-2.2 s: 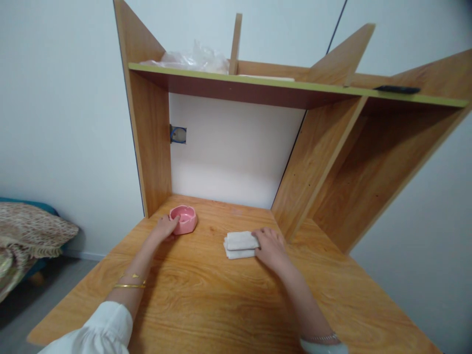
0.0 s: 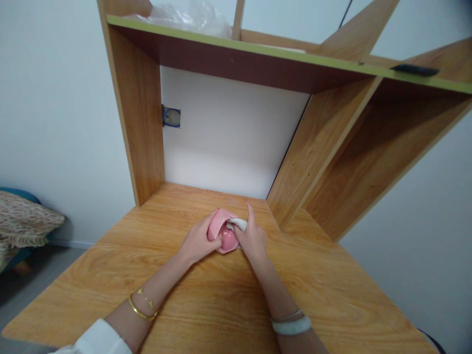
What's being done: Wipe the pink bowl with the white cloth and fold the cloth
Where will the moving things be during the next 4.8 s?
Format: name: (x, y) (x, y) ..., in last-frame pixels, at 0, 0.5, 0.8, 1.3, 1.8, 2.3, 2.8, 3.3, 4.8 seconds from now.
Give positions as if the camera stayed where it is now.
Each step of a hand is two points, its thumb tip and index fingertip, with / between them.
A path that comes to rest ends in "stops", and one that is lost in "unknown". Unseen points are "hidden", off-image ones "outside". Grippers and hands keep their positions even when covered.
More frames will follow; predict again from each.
pink faceted bowl: (223, 231) (224, 222) (222, 227) (224, 223) (223, 232) (225, 221) (222, 233) (226, 222) (221, 231)
left hand: (219, 238)/(218, 211) (227, 237)/(211, 208) (218, 233)/(215, 210) (226, 236)/(210, 204) (219, 239)/(219, 209) (226, 236)/(210, 207) (217, 240)/(218, 209) (224, 234)/(211, 206) (218, 237)/(216, 209)

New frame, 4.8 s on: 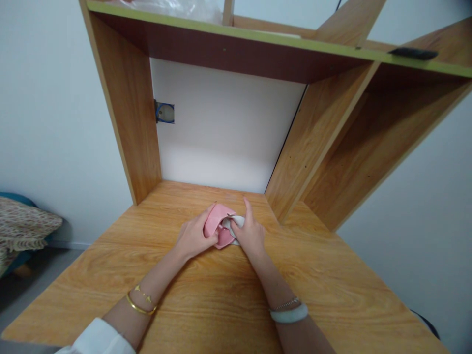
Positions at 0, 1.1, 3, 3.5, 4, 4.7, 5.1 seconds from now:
pink faceted bowl: (220, 226) (220, 228) hidden (220, 210) (267, 213) (264, 218) (265, 218)
white cloth: (235, 225) (232, 227) (215, 244) (220, 246) (220, 246) (220, 246) (212, 238)
right hand: (233, 221)/(246, 201) (232, 224)/(243, 203) (213, 225)/(219, 209) (234, 213)/(228, 206) (278, 215)/(272, 217) (271, 213)/(276, 209) (216, 254)/(213, 244)

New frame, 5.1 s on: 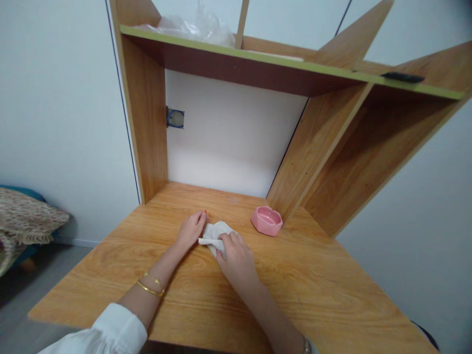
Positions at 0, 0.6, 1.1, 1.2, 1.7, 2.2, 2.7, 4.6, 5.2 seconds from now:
white cloth: (216, 237) (258, 253) (264, 263) (264, 264) (263, 265) (260, 260) (263, 262) (272, 245) (276, 243)
left hand: (205, 213)/(208, 222) (213, 230)/(216, 227) (218, 231)/(219, 231) (219, 232)/(219, 232) (220, 236)/(218, 236) (214, 238)/(215, 231) (247, 255)/(255, 257) (215, 229)/(216, 229) (208, 224)/(211, 224)
right hand: (220, 252)/(217, 243) (288, 262)/(286, 258) (308, 262)/(305, 259) (298, 262)/(300, 260) (302, 275)/(298, 280) (299, 264)/(305, 273) (302, 274)/(308, 284) (287, 249)/(297, 258) (228, 235)/(227, 223)

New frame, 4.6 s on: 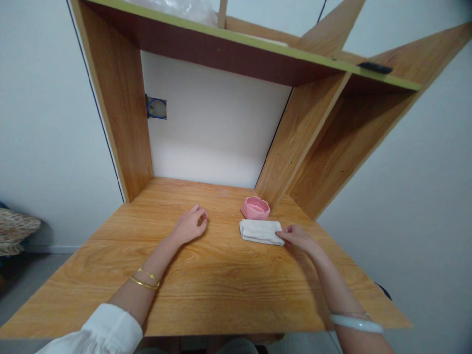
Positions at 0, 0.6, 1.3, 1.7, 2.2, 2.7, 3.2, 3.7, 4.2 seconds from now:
right hand: (275, 234)/(284, 241) (220, 226)/(219, 215) (211, 232)/(212, 217) stops

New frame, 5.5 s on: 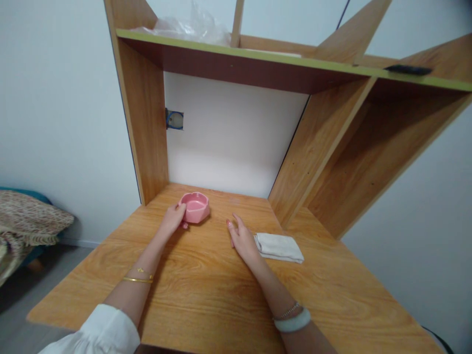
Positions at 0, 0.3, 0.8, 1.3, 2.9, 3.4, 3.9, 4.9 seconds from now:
pink faceted bowl: (195, 207) (179, 207) stops
white cloth: (279, 247) (279, 247) (279, 247) (279, 247) (181, 233) (174, 229) (168, 225) (168, 225)
left hand: (186, 206)/(189, 210) (172, 206)/(172, 210) (172, 201)/(172, 210) (170, 203)/(165, 206) (223, 232)/(220, 240) (219, 230)/(216, 240) (219, 226)/(218, 234) (221, 237)/(221, 224)
right hand: (229, 223)/(233, 215) (226, 227)/(227, 218) (225, 229)/(225, 220) (256, 221)/(252, 219) (212, 234)/(213, 239) unknown

